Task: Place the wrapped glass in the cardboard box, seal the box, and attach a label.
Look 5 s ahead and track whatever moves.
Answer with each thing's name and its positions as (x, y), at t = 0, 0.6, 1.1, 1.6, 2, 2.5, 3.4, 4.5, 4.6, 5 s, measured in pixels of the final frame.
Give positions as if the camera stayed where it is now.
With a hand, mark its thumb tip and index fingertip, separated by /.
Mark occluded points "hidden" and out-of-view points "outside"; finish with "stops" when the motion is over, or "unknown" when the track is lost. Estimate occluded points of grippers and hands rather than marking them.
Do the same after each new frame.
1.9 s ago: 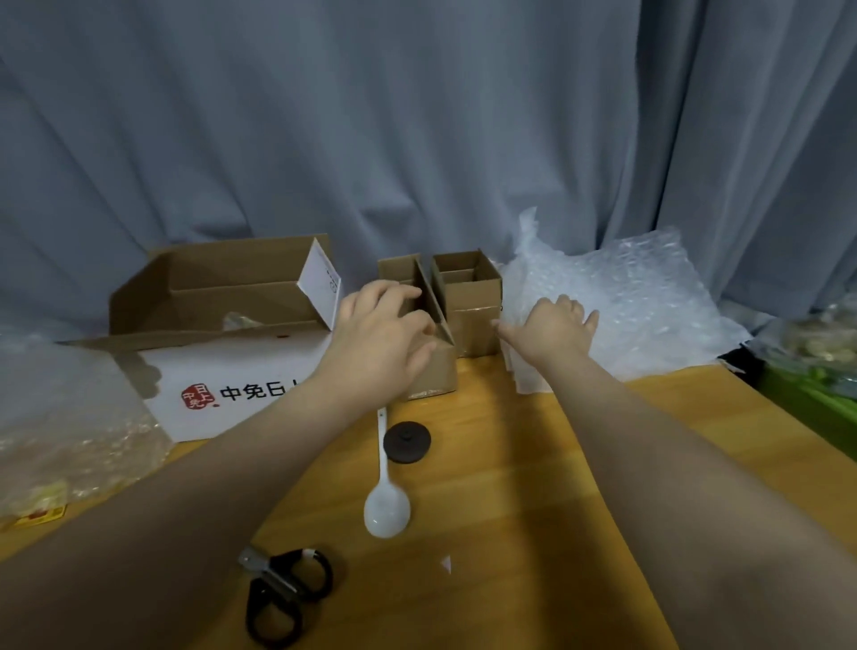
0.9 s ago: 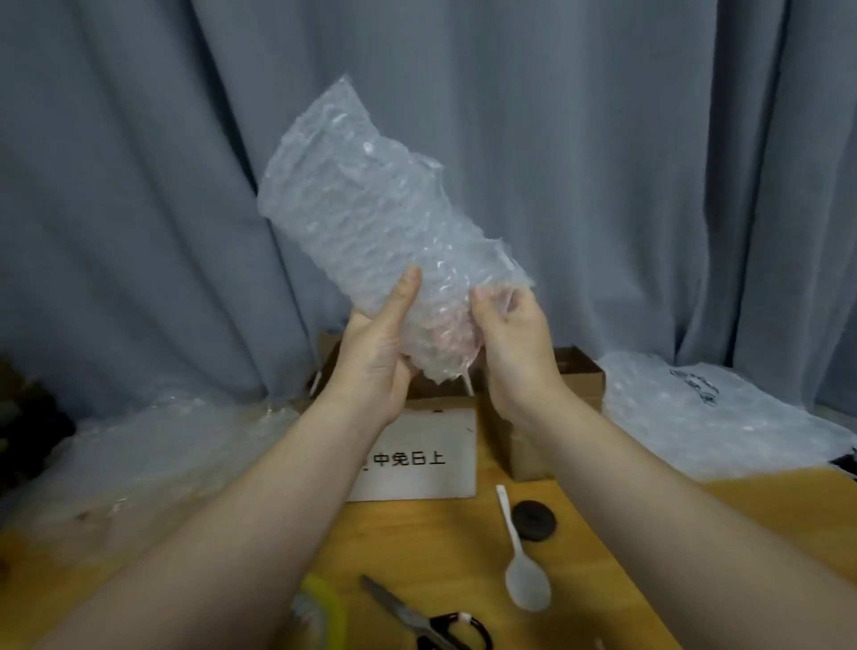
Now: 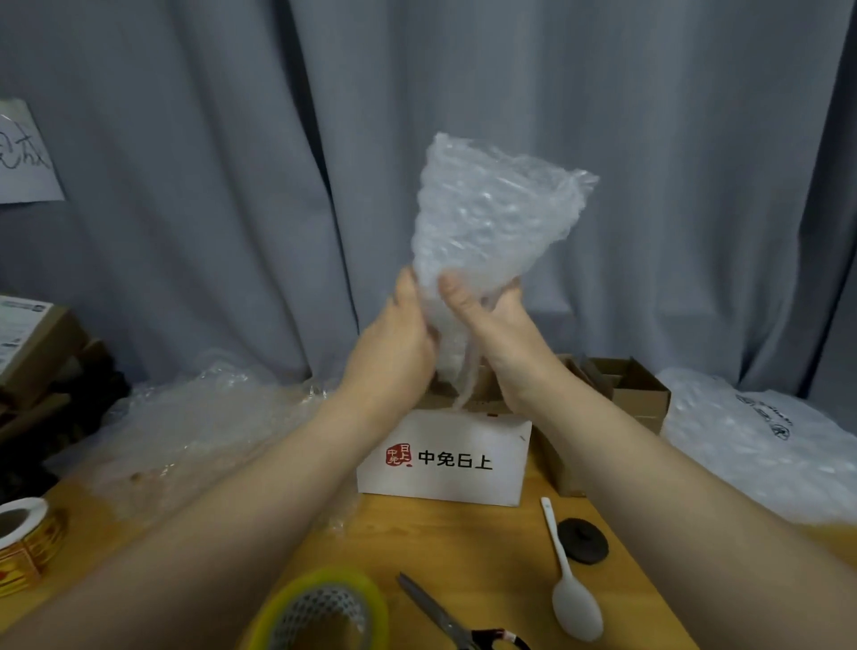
small bubble wrap sheet: (485, 235) (467, 248) (445, 392) (456, 399) (438, 401) (460, 408) (463, 404) (491, 429) stops
white printed cardboard box: (445, 449) (454, 436) (474, 463) (467, 457) (471, 456) (472, 454) (471, 455) (457, 456) stops
left hand: (431, 309)/(427, 268) (392, 409)/(437, 405) (421, 456)/(425, 435) (419, 404)/(418, 416) (460, 470)/(437, 437) (487, 462)/(452, 389) (407, 389)/(405, 358) (456, 427)/(428, 421) (455, 437)/(429, 424) (467, 434)/(443, 405)
right hand: (444, 275)/(474, 257) (488, 298)/(481, 259) (517, 390)/(469, 341) (431, 423)/(420, 432) (447, 423)/(452, 368) (465, 424)/(468, 423) (422, 417)/(426, 389) (534, 384)/(545, 364) (535, 383)/(546, 364) (466, 418)/(489, 439)

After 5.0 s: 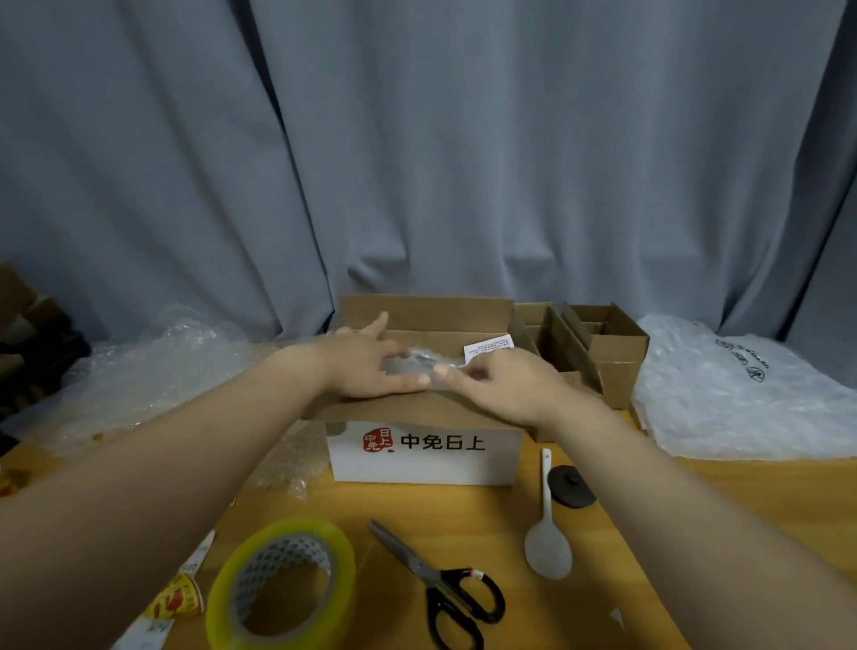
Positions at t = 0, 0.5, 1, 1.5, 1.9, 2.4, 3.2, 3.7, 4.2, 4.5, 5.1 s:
white printed cardboard box: (426, 406) (426, 404) (422, 409) (430, 429) (434, 442) (434, 438) (434, 438) (429, 426) (431, 434) stops
yellowish packing tape roll: (283, 590) (283, 590) (283, 590) (283, 590) (296, 625) (319, 568) (479, 369) (481, 351) (430, 344) (423, 345) (410, 329)
left hand: (434, 382)/(414, 354) (431, 366)/(420, 287) (383, 357)/(383, 339) (371, 388)/(369, 363) (376, 570)/(341, 558) (315, 446)/(312, 469) (335, 240)/(340, 243) (381, 371)/(377, 354) (354, 324)/(379, 344) (346, 318)/(344, 329) (338, 320)/(333, 341)
right hand: (433, 365)/(461, 387) (458, 291)/(461, 261) (437, 355)/(430, 341) (402, 365)/(409, 346) (395, 418)/(389, 391) (360, 476)/(351, 443) (436, 252)/(450, 273) (424, 270)/(446, 285) (358, 297)/(375, 299) (334, 312)/(365, 295) (379, 250)/(432, 284)

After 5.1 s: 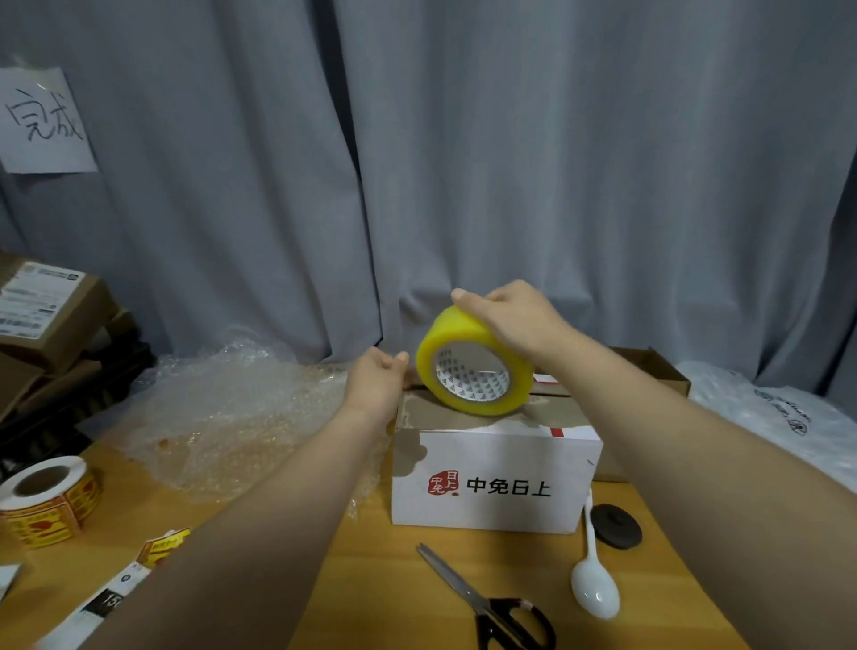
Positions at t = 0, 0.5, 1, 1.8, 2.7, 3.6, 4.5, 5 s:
white printed cardboard box: (490, 461) (490, 461) (490, 461) (490, 461) (490, 461) (490, 465) (464, 475) (469, 474)
yellowish packing tape roll: (474, 362) (491, 371) (492, 357) (498, 360) (469, 360) (474, 362) (445, 356) (548, 378)
left hand: (401, 349)/(397, 368) (380, 371)/(385, 371) (389, 361)/(391, 372) (386, 371)/(388, 391) (366, 401)/(367, 413) (391, 363)/(443, 393) (439, 410)/(434, 379) (443, 415)/(410, 369)
right hand: (451, 290)/(498, 322) (434, 316)/(467, 311) (480, 341)/(500, 313) (510, 360)/(514, 365) (502, 354)/(481, 300) (505, 364)/(500, 305) (456, 377)/(476, 370) (549, 343)/(501, 321)

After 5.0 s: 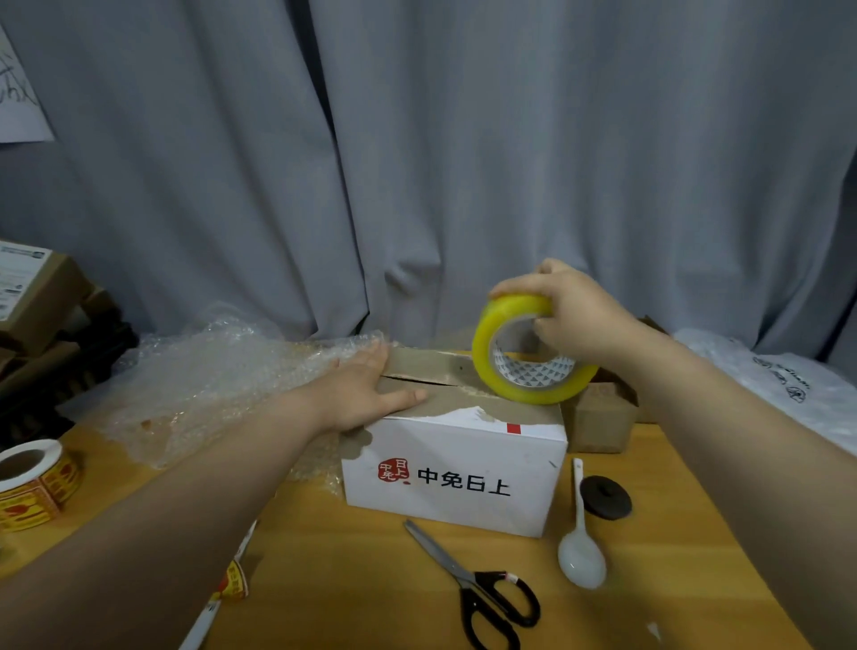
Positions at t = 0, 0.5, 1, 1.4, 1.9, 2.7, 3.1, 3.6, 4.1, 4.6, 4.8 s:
white printed cardboard box: (453, 449) (454, 451) (446, 443) (445, 444) (458, 428) (476, 397) (461, 392) (451, 393) (441, 392) (444, 392) (454, 393)
yellowish packing tape roll: (533, 348) (515, 349) (616, 390) (620, 431) (609, 466) (404, 446) (380, 432) (340, 505) (342, 514) (349, 522) (334, 506)
left hand: (425, 390)/(393, 343) (477, 443)/(448, 354) (448, 440)/(444, 348) (462, 452)/(457, 351) (540, 460)/(550, 380) (422, 364)/(448, 411) (423, 368)/(402, 378) (374, 419)/(358, 450) (374, 424)/(365, 434) (384, 434)/(372, 442) (368, 420)/(361, 428)
right hand: (535, 312)/(484, 289) (492, 329)/(463, 288) (588, 371)/(535, 349) (583, 407)/(535, 392) (574, 431)/(537, 399) (444, 382)/(438, 412) (423, 358)/(415, 354) (413, 356)/(420, 337) (408, 360)/(426, 335) (418, 411)/(422, 350) (419, 412)/(421, 348)

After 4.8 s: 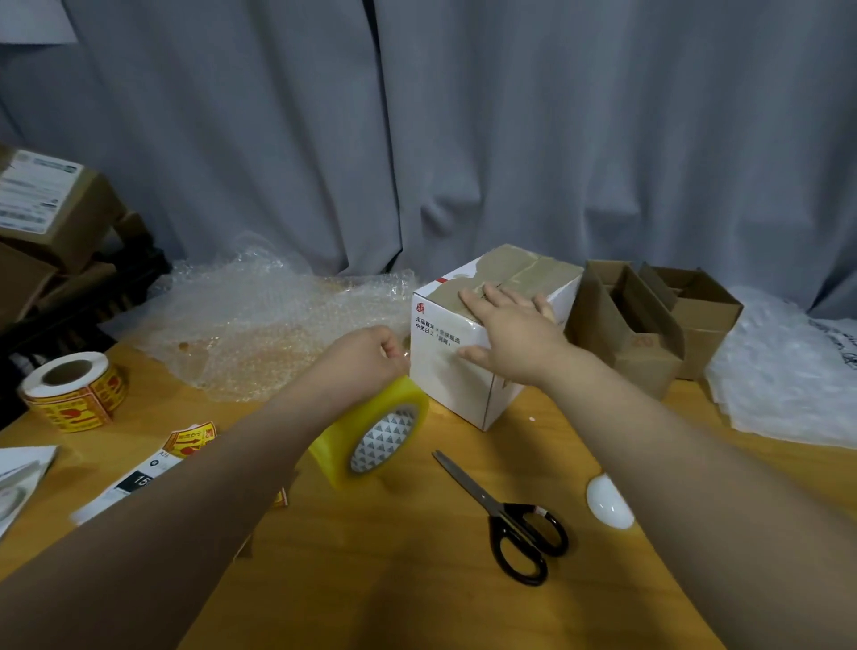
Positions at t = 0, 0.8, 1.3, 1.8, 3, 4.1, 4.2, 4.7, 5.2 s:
yellowish packing tape roll: (371, 432) (380, 414) (390, 406) (394, 396) (385, 405) (383, 425) (391, 429) (413, 439) (420, 458)
black-handled scissors: (498, 512) (498, 512) (498, 512) (503, 514) (483, 383) (491, 448) stops
left hand: (406, 352)/(399, 359) (413, 340)/(399, 346) (410, 331)/(401, 345) (414, 373)/(404, 340) (425, 350)/(419, 355) (416, 360)/(415, 364) (420, 363)/(420, 370) (446, 387)/(436, 383) (452, 393)/(447, 402)
right hand: (456, 349)/(462, 284) (438, 319)/(471, 285) (443, 300)/(467, 285) (512, 555)/(508, 503) (471, 390)/(476, 408) (411, 357)/(423, 346) (408, 375)/(415, 369) (454, 375)/(459, 362) (459, 406)/(460, 410)

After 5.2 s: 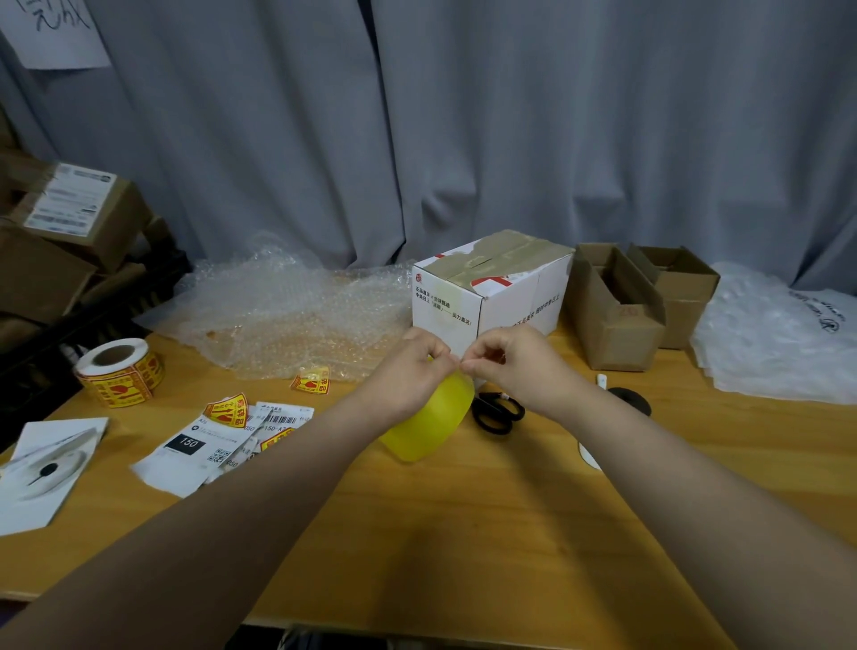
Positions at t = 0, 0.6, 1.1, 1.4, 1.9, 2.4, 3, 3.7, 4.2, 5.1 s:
white printed cardboard box: (491, 292) (491, 292) (490, 298) (500, 308) (525, 315) (503, 317) (483, 311) (499, 310) stops
yellowish packing tape roll: (428, 418) (460, 471) (471, 469) stops
yellow and red fragile sticker: (274, 440) (274, 440) (274, 440) (274, 440) (274, 440) (274, 440) (274, 440) (293, 445) (403, 356) (467, 283)
left hand: (454, 354)/(450, 362) (535, 474)/(526, 440) (422, 261)/(423, 269) (458, 267)/(460, 273) (512, 272)/(530, 277) (462, 261)/(454, 259) (426, 268)/(410, 273) (307, 438)/(298, 421) (409, 344)/(412, 356) (450, 285)/(457, 290)
right hand: (461, 365)/(461, 367) (511, 329)/(518, 338) (453, 290)/(483, 256) (500, 331)/(494, 277) (505, 312)/(541, 294) (564, 311)/(564, 276) (527, 277)/(532, 224) (367, 384)/(359, 375) (408, 361)/(406, 348) (459, 277)/(469, 257)

